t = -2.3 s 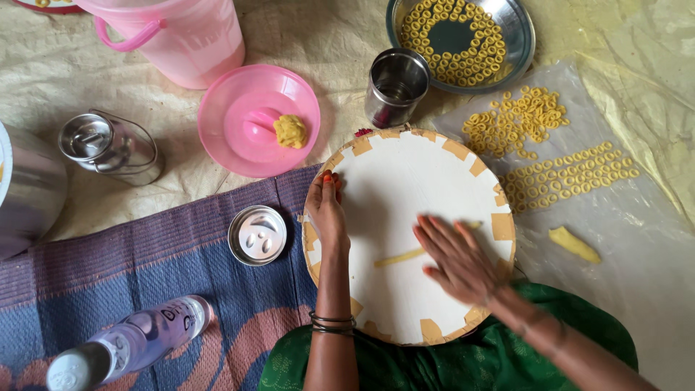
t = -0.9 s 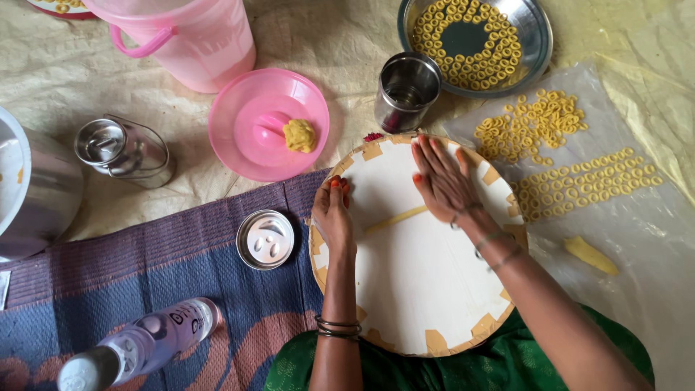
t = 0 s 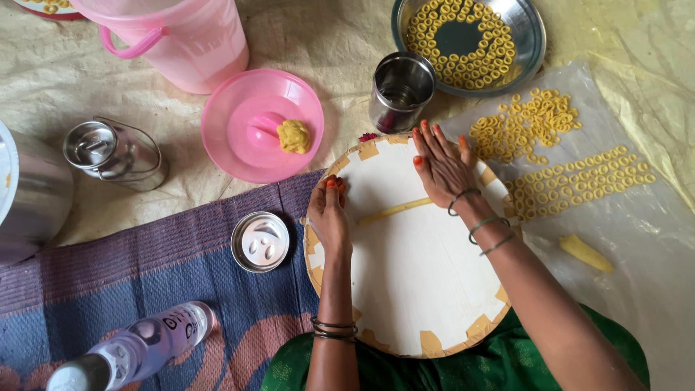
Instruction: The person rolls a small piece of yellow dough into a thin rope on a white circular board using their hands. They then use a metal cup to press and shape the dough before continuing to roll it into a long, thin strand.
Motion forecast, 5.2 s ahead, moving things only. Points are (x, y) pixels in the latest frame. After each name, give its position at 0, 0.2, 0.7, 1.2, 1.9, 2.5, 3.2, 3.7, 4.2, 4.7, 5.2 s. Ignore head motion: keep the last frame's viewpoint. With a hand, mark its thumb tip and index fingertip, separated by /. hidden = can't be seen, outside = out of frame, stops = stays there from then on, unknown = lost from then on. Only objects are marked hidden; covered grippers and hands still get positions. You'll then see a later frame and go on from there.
thin yellow dough rope: (418, 203) (427, 231) (430, 225) (436, 239) (425, 198) (434, 246) (420, 228) (424, 215) (426, 237) (418, 211) (420, 256)
left hand: (329, 183)/(335, 176) (329, 182)/(336, 176) (330, 182)/(335, 175) (330, 182)/(336, 176) (329, 182)/(336, 175) (328, 180)/(337, 175) (323, 181)/(334, 173) (310, 181)/(322, 169) (309, 183)/(320, 171) (303, 184)/(314, 170) (294, 184)/(305, 170)
right hand: (418, 159)/(418, 130) (437, 208)/(434, 175) (436, 196)/(433, 164) (449, 224)/(447, 189) (429, 150)/(439, 119) (413, 281)/(426, 234) (390, 247)/(385, 208) (361, 207)/(370, 169) (372, 261)/(364, 224) (345, 196)/(353, 158) (361, 298)/(357, 255)

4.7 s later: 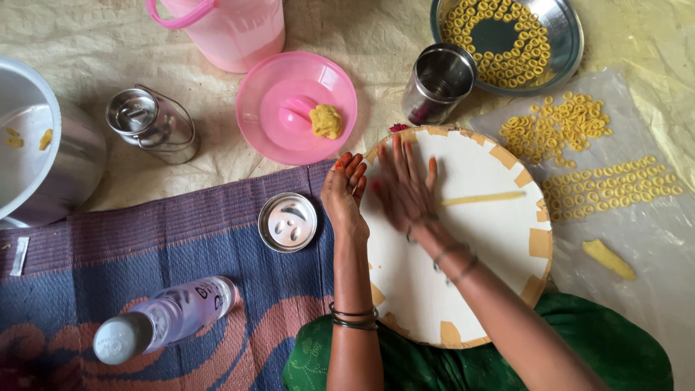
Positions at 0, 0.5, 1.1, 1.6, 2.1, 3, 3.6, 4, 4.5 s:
thin yellow dough rope: (450, 202) (451, 245) (438, 195) (451, 251) (446, 196) (454, 214) (454, 214) (454, 214) (453, 248)
left hand: (337, 167)/(347, 155) (328, 166)/(338, 154) (324, 167)/(335, 153) (324, 166)/(335, 154) (319, 166)/(331, 154) (449, 206)/(429, 182) (548, 330)/(570, 330) (480, 262)/(476, 236) (368, 173)/(361, 163)
right hand: (376, 183)/(386, 147) (385, 283)/(386, 241) (356, 175)/(362, 140) (380, 295)/(379, 250) (389, 166)/(396, 131) (458, 173)/(479, 144) (539, 162)/(523, 152) (459, 155)/(456, 135) (453, 240)/(455, 204)

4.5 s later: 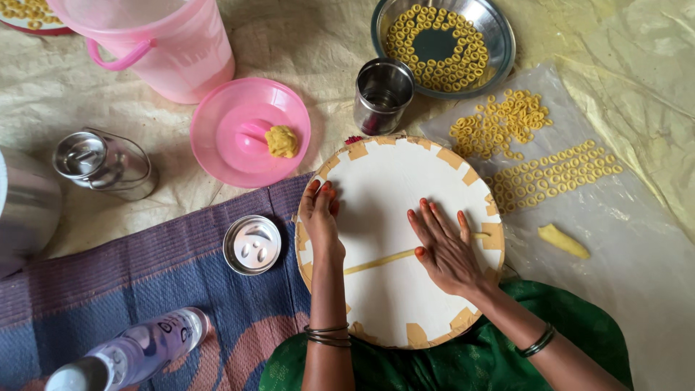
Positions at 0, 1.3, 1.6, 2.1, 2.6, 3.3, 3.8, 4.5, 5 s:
thin yellow dough rope: (413, 253) (413, 210) (424, 242) (421, 209) (427, 252) (406, 212) (422, 242) (419, 224) (417, 215)
left hand: (326, 189)/(319, 179) (314, 182)/(315, 176) (313, 183)/(315, 177) (315, 184)/(316, 178) (313, 181)/(315, 175) (308, 183)/(314, 175) (299, 184)/(308, 174) (294, 183)/(303, 174) (289, 185)/(298, 174)
right hand: (415, 244)/(413, 209) (411, 161)/(409, 132) (446, 221)/(439, 189) (425, 163)/(424, 133) (458, 239)/(450, 205) (371, 188)/(372, 156) (395, 247)/(394, 209) (364, 232)/(362, 196) (361, 210)/(358, 177)

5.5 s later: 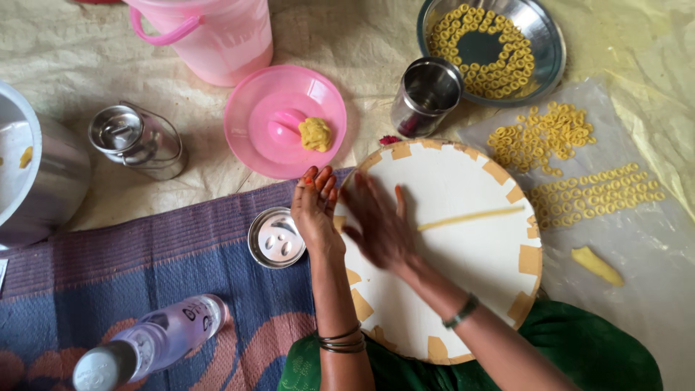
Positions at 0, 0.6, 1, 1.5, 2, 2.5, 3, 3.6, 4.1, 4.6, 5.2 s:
thin yellow dough rope: (437, 224) (459, 241) (458, 220) (456, 233) (430, 250) (429, 246) (405, 251) (388, 257) (388, 257) (391, 261) (411, 263)
short thin yellow dough strand: hidden hidden hidden hidden hidden hidden (482, 239) (491, 222) (550, 224) (536, 238) (536, 238)
left hand: (307, 182)/(313, 169) (419, 217)/(384, 189) (427, 245)/(394, 207) (466, 257)/(445, 216) (445, 261)/(424, 225) (432, 251)/(424, 225) (429, 247)/(427, 239) (434, 246)/(423, 240) (437, 245)/(426, 233) (440, 249)/(427, 229) (481, 272)/(446, 231)
right hand: (343, 224)/(347, 184) (570, 233)/(566, 211) (635, 239)/(660, 245) (655, 229)/(687, 245) (684, 227)/outside (447, 251)/(442, 240) (448, 243)/(442, 236) (473, 223)/(473, 216) (564, 213)/(566, 206) (572, 205)/(597, 196) (567, 195)/(552, 181)

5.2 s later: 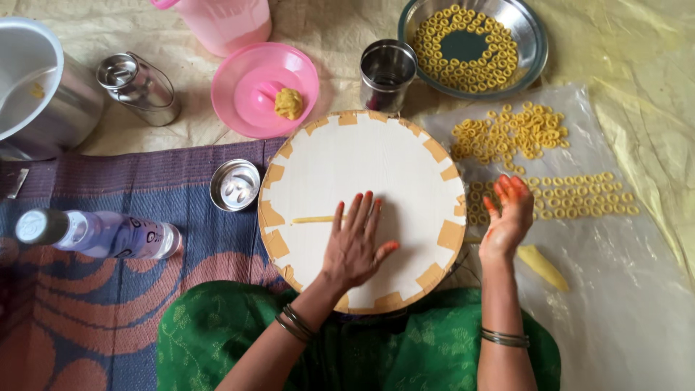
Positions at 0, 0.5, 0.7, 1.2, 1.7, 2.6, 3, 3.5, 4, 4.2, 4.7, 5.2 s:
thin yellow dough rope: (335, 218) (340, 175) (340, 185) (346, 219) (356, 175) (357, 180) (363, 192) (363, 207) (364, 164) (364, 180) (370, 212) (367, 165)
left hand: (399, 241)/(376, 199) (405, 153)/(375, 118) (408, 177)/(383, 136) (412, 256)/(391, 208) (428, 157)/(401, 118) (409, 158)/(378, 121) (416, 195)/(394, 153) (395, 232)/(366, 186) (389, 131)/(358, 98) (397, 168)/(370, 129) (389, 228)/(363, 183) (378, 127)/(346, 94)
right hand: (521, 191)/(515, 180) (578, 202)/(551, 170) (577, 207)/(568, 181) (567, 200)/(571, 172) (552, 194)/(556, 165) (533, 187)/(536, 159) (618, 229)/(651, 238) (532, 173)/(499, 153) (583, 203)/(601, 199) (587, 203)/(604, 203) (579, 200)/(597, 202) (571, 198)/(588, 196)

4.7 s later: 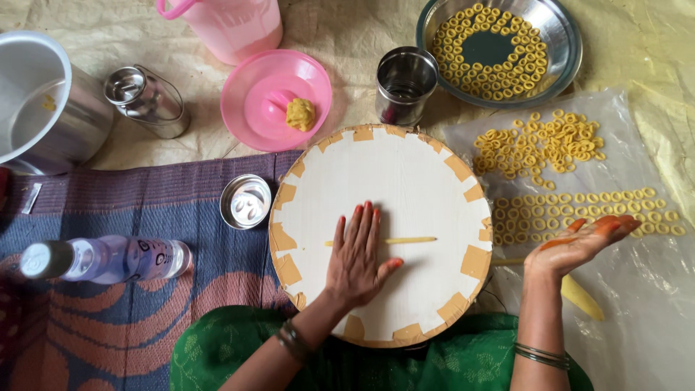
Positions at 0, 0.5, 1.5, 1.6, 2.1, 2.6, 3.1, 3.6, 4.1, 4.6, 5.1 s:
thin yellow dough rope: (381, 241) (378, 187) (380, 190) (377, 188) (387, 247) (378, 184) (386, 239) (384, 197) (385, 229) (376, 212) (382, 206)
left hand: (402, 259)/(373, 209) (389, 146)/(354, 109) (381, 149)/(344, 114) (379, 147)/(344, 111) (399, 273)/(369, 221) (374, 134)/(335, 99) (399, 254)/(373, 202) (381, 156)/(348, 119) (390, 226)/(368, 179) (400, 199)/(366, 160) (414, 193)/(390, 149)
right hand: (618, 225)/(638, 223) (608, 222)/(628, 217) (577, 210)/(594, 196) (577, 210)/(592, 196) (569, 211)/(584, 194) (565, 202)/(574, 194) (564, 203)/(572, 191) (565, 201)/(571, 188) (567, 204)/(572, 190) (605, 217)/(636, 222) (515, 193)/(492, 187)

